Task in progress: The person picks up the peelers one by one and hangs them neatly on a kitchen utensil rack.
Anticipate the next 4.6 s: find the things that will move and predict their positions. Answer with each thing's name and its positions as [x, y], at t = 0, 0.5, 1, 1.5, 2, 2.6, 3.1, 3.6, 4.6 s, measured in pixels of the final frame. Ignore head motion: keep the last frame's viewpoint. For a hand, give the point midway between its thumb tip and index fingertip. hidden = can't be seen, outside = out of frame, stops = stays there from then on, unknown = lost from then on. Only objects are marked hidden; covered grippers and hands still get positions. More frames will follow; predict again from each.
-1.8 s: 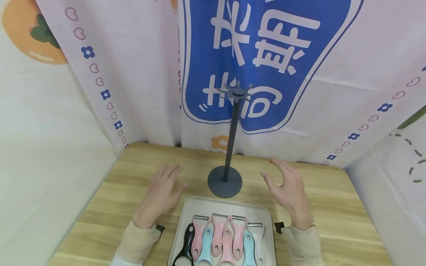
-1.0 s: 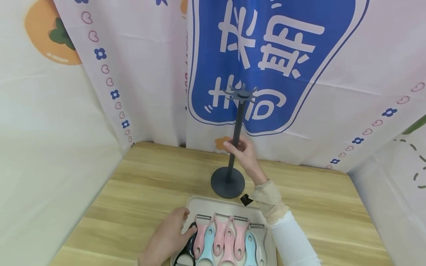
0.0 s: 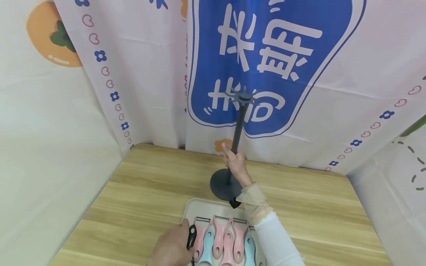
black peeler: [191, 239] [193, 235] [195, 232] [190, 222] [196, 199] [207, 158] [211, 120] [220, 116] [229, 117]
left hand: [185, 241] [184, 240] [185, 237] [184, 223] [193, 196] [202, 153] [206, 119] [215, 114] [225, 115]

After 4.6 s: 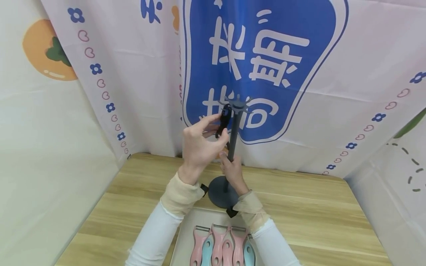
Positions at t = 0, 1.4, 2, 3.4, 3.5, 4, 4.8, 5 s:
pink peeler: [198, 246] [198, 246] [198, 246] [194, 255] [194, 255] [191, 252] [198, 222] [198, 212]
left hand: [218, 123] [202, 146] [196, 209] [194, 247] [194, 247] [189, 244] [191, 221] [193, 214]

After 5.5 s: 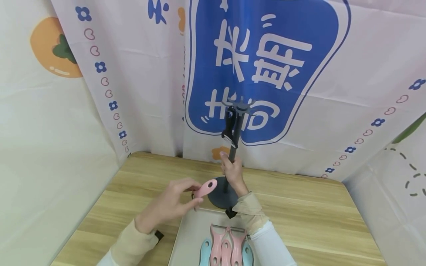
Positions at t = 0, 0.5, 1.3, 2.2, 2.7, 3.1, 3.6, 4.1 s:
pink peeler: [202, 191] [202, 163] [205, 129] [215, 115] [219, 117] [223, 119] stops
left hand: [198, 195] [197, 167] [198, 133] [208, 120] [212, 121] [216, 123] [216, 124] [209, 132]

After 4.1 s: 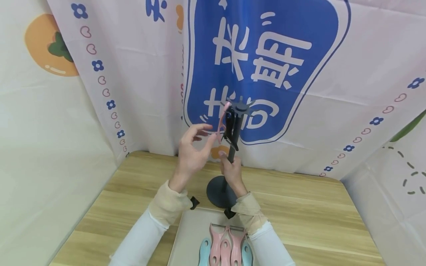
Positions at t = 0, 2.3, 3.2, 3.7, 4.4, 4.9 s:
light blue peeler: [205, 255] [206, 249] [200, 210] [200, 181] [202, 140] [210, 121]
left hand: [208, 132] [198, 248] [195, 209] [195, 179] [197, 139] [204, 119]

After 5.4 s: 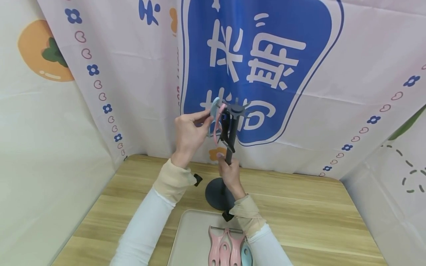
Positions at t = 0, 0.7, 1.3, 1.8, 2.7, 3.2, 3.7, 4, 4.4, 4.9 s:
light blue peeler: [213, 113] [222, 102] [227, 104] stops
left hand: [207, 113] [213, 112] [214, 115] [214, 118] [200, 142] [205, 190] [210, 228] [212, 238] [213, 241] [210, 238]

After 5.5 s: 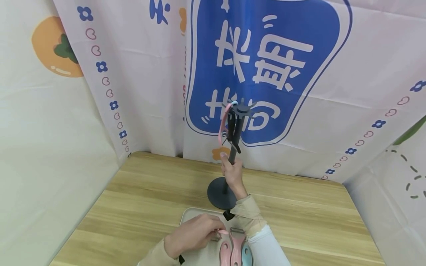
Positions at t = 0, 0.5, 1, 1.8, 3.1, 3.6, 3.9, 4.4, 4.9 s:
pink peeler: [222, 233] [219, 217] [211, 189] [214, 139] [235, 99] [241, 100] [243, 101] [243, 103] [244, 121]
left hand: [217, 235] [217, 219] [206, 190] [206, 142] [224, 112] [227, 113] [226, 115] [226, 117] [220, 117]

